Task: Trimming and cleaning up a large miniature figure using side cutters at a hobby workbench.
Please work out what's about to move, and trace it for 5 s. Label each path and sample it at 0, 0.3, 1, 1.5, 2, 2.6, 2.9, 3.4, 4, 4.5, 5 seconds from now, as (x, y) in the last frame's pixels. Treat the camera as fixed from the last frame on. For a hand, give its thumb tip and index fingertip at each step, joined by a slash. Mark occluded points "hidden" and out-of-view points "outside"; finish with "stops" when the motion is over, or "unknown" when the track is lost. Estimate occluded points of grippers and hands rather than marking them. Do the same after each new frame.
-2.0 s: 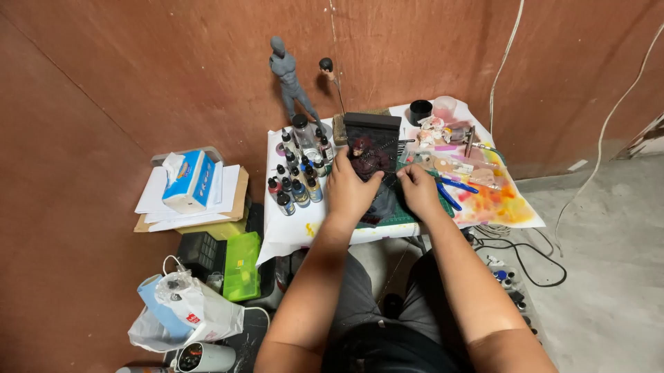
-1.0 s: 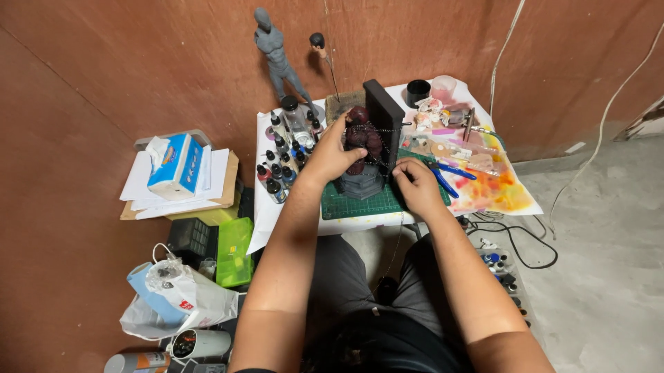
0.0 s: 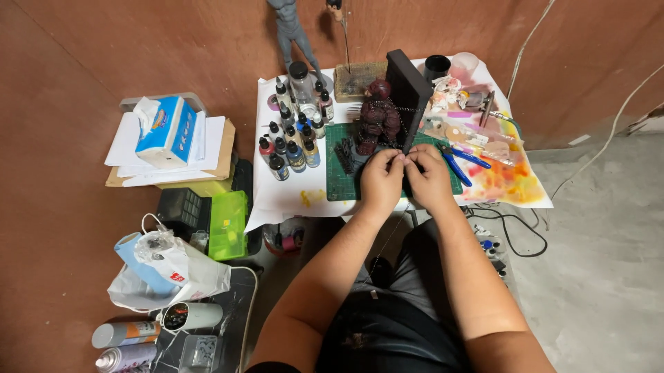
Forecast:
left hand: (401, 157)/(400, 152) (403, 158)/(402, 156) (402, 161)/(401, 161) stops
right hand: (407, 160)/(407, 162) (407, 161)/(407, 163) (426, 142)/(426, 134) (416, 110)/(424, 102) (415, 114)/(424, 105) (413, 109)/(423, 102) (413, 111)/(418, 102) (439, 101)/(436, 79) (419, 57)/(400, 62) (418, 47)/(383, 54) (466, 102)/(457, 92)

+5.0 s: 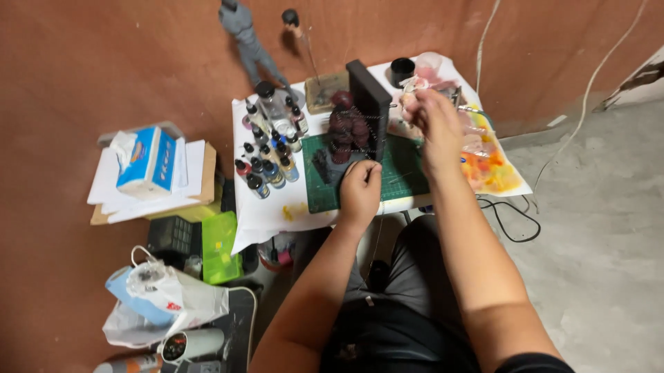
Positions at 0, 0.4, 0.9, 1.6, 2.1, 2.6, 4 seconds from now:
thin metal chain: (372, 163) (375, 165) (375, 203) (395, 223) (419, 286) (418, 287) (401, 291)
left hand: (377, 166)/(377, 167) (377, 170)/(378, 169) (379, 170)/(380, 169) (377, 189)/(376, 181) (362, 301)/(360, 297) (323, 319)/(325, 305) (283, 286)/(288, 300)
right hand: (429, 101)/(420, 92) (450, 172)/(454, 159) (364, 242)/(360, 238) (459, 247)/(452, 243) (462, 250)/(461, 248) (462, 249)/(462, 248) (459, 257)/(459, 254)

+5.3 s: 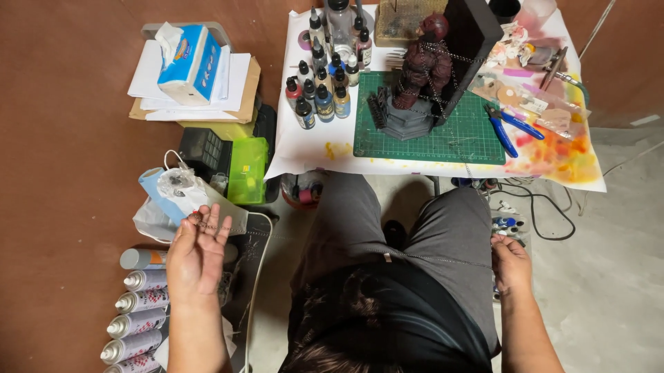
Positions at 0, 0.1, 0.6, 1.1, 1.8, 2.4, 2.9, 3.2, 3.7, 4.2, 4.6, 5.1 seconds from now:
thin metal chain: (420, 258) (422, 257) (428, 253) (431, 253) (394, 254) (402, 250) (397, 246) (396, 246) (397, 248) (397, 250) (399, 249) (402, 212)
left hand: (186, 221)/(193, 224) (187, 222)/(195, 223) (255, 222)/(260, 223) (366, 221)/(369, 214) (379, 252)/(376, 256) (397, 255)/(402, 250) (393, 245)/(394, 246) (392, 246)/(395, 245) (392, 248)/(399, 247) (391, 250)/(395, 249) (393, 249)/(395, 248) (409, 214)/(415, 216)
right hand: (493, 239)/(494, 236) (492, 239)/(493, 235) (489, 246)/(491, 240) (490, 240)/(495, 230) (405, 252)/(402, 257) (405, 250)/(404, 250) (401, 245)/(401, 246) (401, 244)/(398, 243) (400, 249)/(398, 244) (401, 249)/(399, 247) (399, 248)/(403, 254) (492, 152)/(495, 152)

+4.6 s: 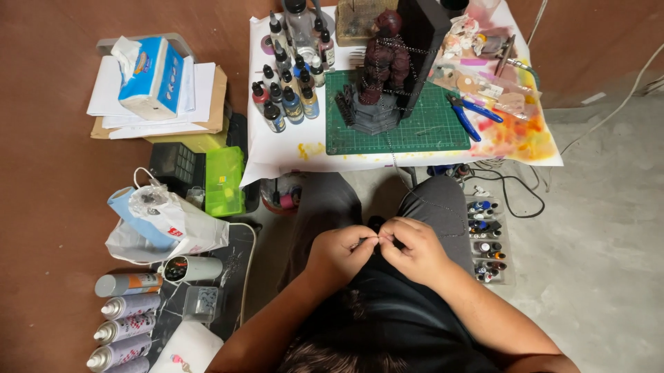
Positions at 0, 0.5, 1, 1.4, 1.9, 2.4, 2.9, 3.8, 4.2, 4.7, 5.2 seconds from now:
thin metal chain: (379, 237) (377, 201) (380, 187) (398, 197) (398, 197) (396, 196) (397, 194) (402, 192) (402, 191) (399, 189) (396, 191)
blue-handled side cutters: (467, 111) (467, 111) (471, 110) (483, 182) (427, 197) (425, 197) (426, 197) (429, 198) (422, 204) (419, 204) (428, 196)
left hand: (372, 238)/(375, 237) (383, 202)/(389, 203) (384, 188)/(388, 191) (397, 195)/(398, 200) (394, 194)/(392, 203) (391, 193)/(390, 199) (391, 191)/(388, 197) (395, 191)/(395, 193) (400, 192)/(401, 180) (394, 186)/(396, 188) (390, 189)/(388, 197)
right hand: (378, 237)/(383, 242) (456, 135)/(459, 135) (476, 123)/(484, 124) (484, 195)/(467, 189) (431, 200)/(432, 172) (432, 202)/(432, 175) (435, 202)/(434, 179) (431, 205)/(426, 187) (411, 209)/(404, 198) (407, 207)/(403, 191) (427, 202)/(418, 185)

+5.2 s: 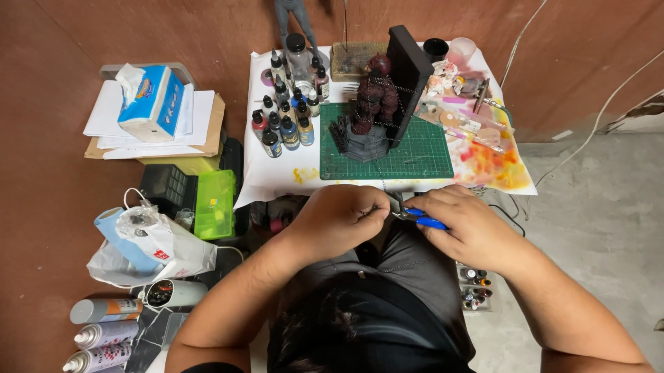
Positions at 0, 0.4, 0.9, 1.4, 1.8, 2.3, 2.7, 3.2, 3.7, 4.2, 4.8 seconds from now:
thin metal chain: (388, 210) (387, 212) (387, 212) (387, 212) (386, 212) (386, 213) (387, 206) (389, 196) stops
left hand: (382, 209)/(381, 216) (382, 211)/(383, 214) (380, 210)/(384, 212) (382, 211)/(385, 213) (381, 211)/(379, 217) (381, 212)/(380, 217) (382, 205)/(384, 209) (383, 195)/(388, 193) stops
right hand: (416, 222)/(407, 206) (413, 223)/(404, 209) (414, 223)/(406, 212) (413, 224)/(405, 213) (412, 224)/(404, 212) (415, 223)/(410, 214) (412, 219)/(409, 209) (401, 220)/(398, 201) (398, 217)/(398, 198) (399, 217)/(401, 198) (407, 219)/(416, 202)

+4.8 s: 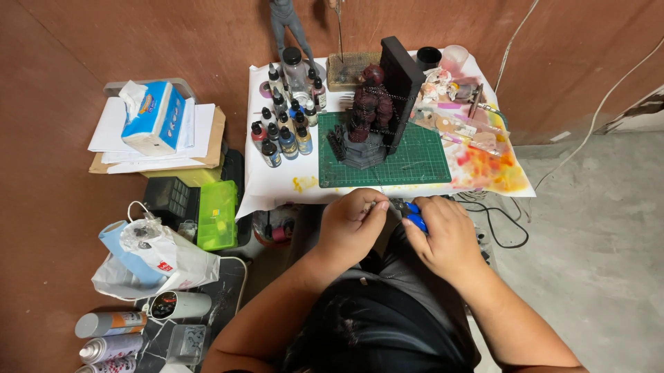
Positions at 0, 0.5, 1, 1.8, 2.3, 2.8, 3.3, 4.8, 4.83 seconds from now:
thin metal chain: (388, 201) (388, 200) (389, 207) (385, 212) (385, 216) (385, 218) stops
left hand: (382, 201)/(384, 197) (383, 200)/(387, 203) (377, 214)/(389, 208) (380, 212)/(383, 207) (381, 214)/(382, 215) (379, 217)/(382, 219) (379, 222)/(382, 223) (382, 214)/(386, 213) (382, 213)/(386, 211)
right hand: (405, 224)/(414, 206) (418, 212)/(434, 191) (415, 223)/(427, 211) (419, 226)/(424, 209) (415, 225)/(426, 206) (414, 227)/(424, 209) (416, 225)/(428, 206) (415, 229)/(422, 210) (414, 230)/(422, 211)

